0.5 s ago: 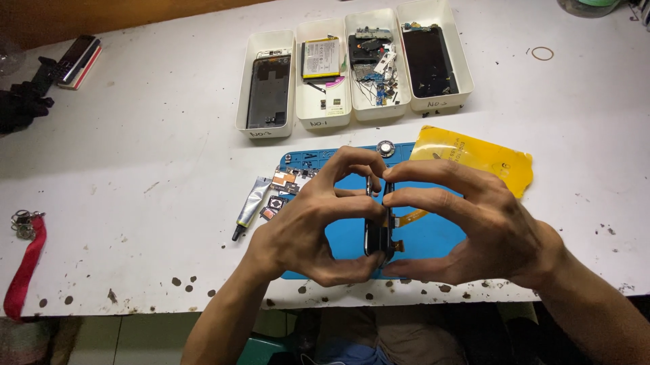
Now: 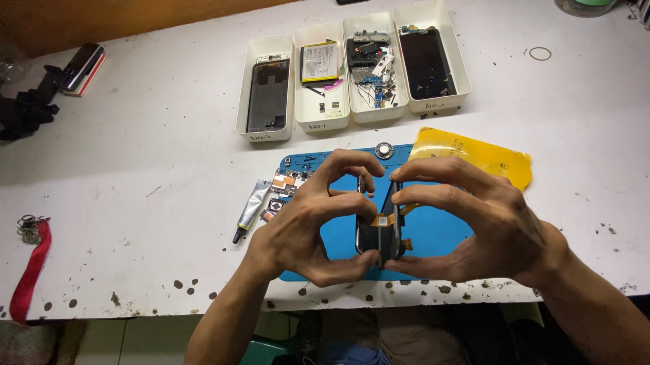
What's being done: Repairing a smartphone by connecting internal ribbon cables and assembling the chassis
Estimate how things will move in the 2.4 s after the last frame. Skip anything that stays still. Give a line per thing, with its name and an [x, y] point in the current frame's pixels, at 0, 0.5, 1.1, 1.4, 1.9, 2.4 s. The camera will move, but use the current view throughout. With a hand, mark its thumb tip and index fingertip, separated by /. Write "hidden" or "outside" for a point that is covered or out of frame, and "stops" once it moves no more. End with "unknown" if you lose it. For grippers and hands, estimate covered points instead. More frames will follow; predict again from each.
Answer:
left hand: [375, 254]/[370, 228] [369, 250]/[370, 223] [377, 236]/[385, 221] [379, 236]/[393, 214] [378, 225]/[378, 210] [370, 224]/[372, 215]
right hand: [385, 265]/[396, 202] [397, 266]/[406, 196] [400, 269]/[407, 204] [396, 269]/[404, 205] [397, 272]/[404, 204] [401, 275]/[409, 207]

